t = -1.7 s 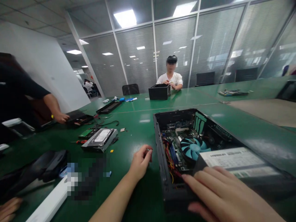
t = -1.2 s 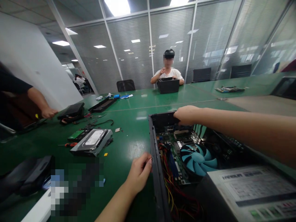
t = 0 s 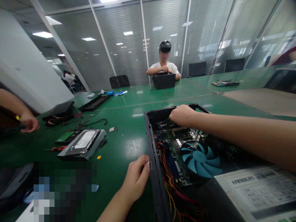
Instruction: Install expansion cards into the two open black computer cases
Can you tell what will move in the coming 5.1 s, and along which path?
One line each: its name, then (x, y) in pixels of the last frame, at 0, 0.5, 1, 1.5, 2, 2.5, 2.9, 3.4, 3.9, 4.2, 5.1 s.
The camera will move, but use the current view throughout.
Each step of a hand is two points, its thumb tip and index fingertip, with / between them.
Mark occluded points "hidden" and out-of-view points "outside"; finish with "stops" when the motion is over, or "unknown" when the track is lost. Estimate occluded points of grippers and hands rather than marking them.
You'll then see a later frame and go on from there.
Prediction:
black computer case with teal fan: (213, 168) (213, 168) (191, 152) (165, 133) (166, 73) stops
black computer case with dark fan and mesh vents: (164, 81) (164, 81) (164, 81) (164, 81) (164, 81) (217, 106) (217, 118) (207, 172) (204, 162) stops
blue expansion card: (168, 124) (174, 127) hidden hidden hidden hidden hidden hidden hidden hidden hidden
red expansion card: hidden hidden hidden hidden hidden hidden hidden (179, 125) (172, 125) (170, 125) (167, 123)
left hand: (151, 163)/(151, 170) (146, 161)/(146, 168) (129, 150)/(131, 153) (117, 151)/(122, 155) (130, 152)/(134, 159) (137, 153)/(139, 159) (138, 152)/(139, 157) (145, 159)/(145, 163) (148, 174)/(146, 161) (149, 178)/(146, 160) (149, 176)/(146, 157)

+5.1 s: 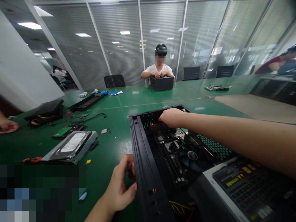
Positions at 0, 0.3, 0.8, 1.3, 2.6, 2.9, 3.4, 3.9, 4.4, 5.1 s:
black computer case with teal fan: (162, 83) (162, 83) (162, 83) (162, 83) (226, 122) (231, 155) (207, 168) stops
black computer case with dark fan and mesh vents: (194, 165) (194, 165) (196, 165) (149, 115) (161, 81) stops
red expansion card: (161, 126) (163, 126) (169, 128) (169, 128) hidden hidden hidden hidden hidden hidden
left hand: (141, 182)/(138, 162) (140, 182)/(138, 164) (139, 184)/(137, 178) (121, 165)/(123, 176) (138, 163)/(137, 176) (142, 165)/(140, 176) (152, 182)/(147, 186) (153, 186)/(149, 185) (152, 185)/(151, 183) (150, 185)/(151, 183)

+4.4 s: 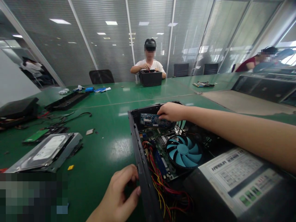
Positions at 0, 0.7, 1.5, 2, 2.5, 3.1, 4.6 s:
black computer case with teal fan: (194, 162) (194, 162) (189, 155) (131, 103) (149, 77) stops
black computer case with dark fan and mesh vents: (151, 78) (151, 78) (151, 78) (151, 78) (191, 99) (192, 106) (196, 167)
left hand: (141, 188)/(140, 186) (139, 188)/(140, 185) (127, 178)/(128, 189) (96, 169)/(106, 179) (118, 171)/(121, 181) (124, 166)/(125, 179) (136, 185)/(133, 189)
right hand: (161, 118)/(161, 119) (164, 118)/(163, 119) (223, 191)/(206, 181) (143, 112)/(134, 101) (172, 111)/(179, 90) (187, 112)/(192, 106) (164, 117)/(161, 119)

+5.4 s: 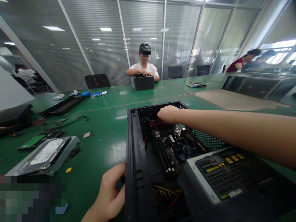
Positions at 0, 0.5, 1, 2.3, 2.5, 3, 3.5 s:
black computer case with teal fan: (144, 82) (144, 82) (144, 82) (169, 99) (169, 99) (181, 130) (199, 168)
black computer case with dark fan and mesh vents: (188, 161) (189, 162) hidden (115, 86) stops
blue expansion card: (152, 122) (152, 122) (152, 122) (152, 122) (152, 122) (152, 122) (160, 125)
red expansion card: (160, 123) (161, 123) (158, 117) hidden hidden hidden hidden
right hand: (163, 120)/(162, 119) (163, 129)/(162, 122) unknown

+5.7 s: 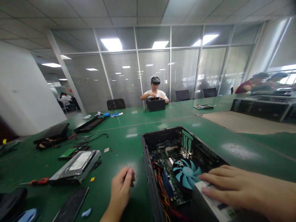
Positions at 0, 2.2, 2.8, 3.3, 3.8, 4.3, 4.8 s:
black computer case with teal fan: (190, 176) (157, 107) stops
black computer case with dark fan and mesh vents: (155, 104) (190, 180) (193, 184) (193, 184) (193, 184) (193, 184) (173, 156)
red expansion card: hidden (169, 144) (166, 145) (163, 148) (164, 146) (165, 146) (167, 144)
left hand: (132, 171)/(134, 181) (137, 172)/(138, 177) (138, 175)/(138, 180) (139, 176)/(138, 180) (139, 176)/(140, 177) (139, 175)/(138, 179) (126, 167)/(129, 173)
right hand: (239, 220)/(206, 185) (181, 220)/(177, 204) (173, 145)/(170, 143) (164, 145)/(164, 146) (167, 142)/(164, 140) (167, 145)/(167, 142) unknown

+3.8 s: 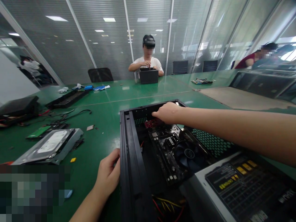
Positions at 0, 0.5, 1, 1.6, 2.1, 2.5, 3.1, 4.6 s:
black computer case with teal fan: (148, 76) (148, 76) (148, 76) (148, 76) (148, 76) (174, 91) (174, 95) (192, 157)
black computer case with dark fan and mesh vents: (185, 162) (185, 162) (168, 138) (97, 34) stops
left hand: (125, 159)/(126, 159) (124, 158)/(124, 162) (104, 152)/(110, 158) (107, 155)/(113, 163) (124, 155)/(124, 165) (122, 155)/(122, 165) (122, 157)/(122, 168) (132, 159)/(129, 169)

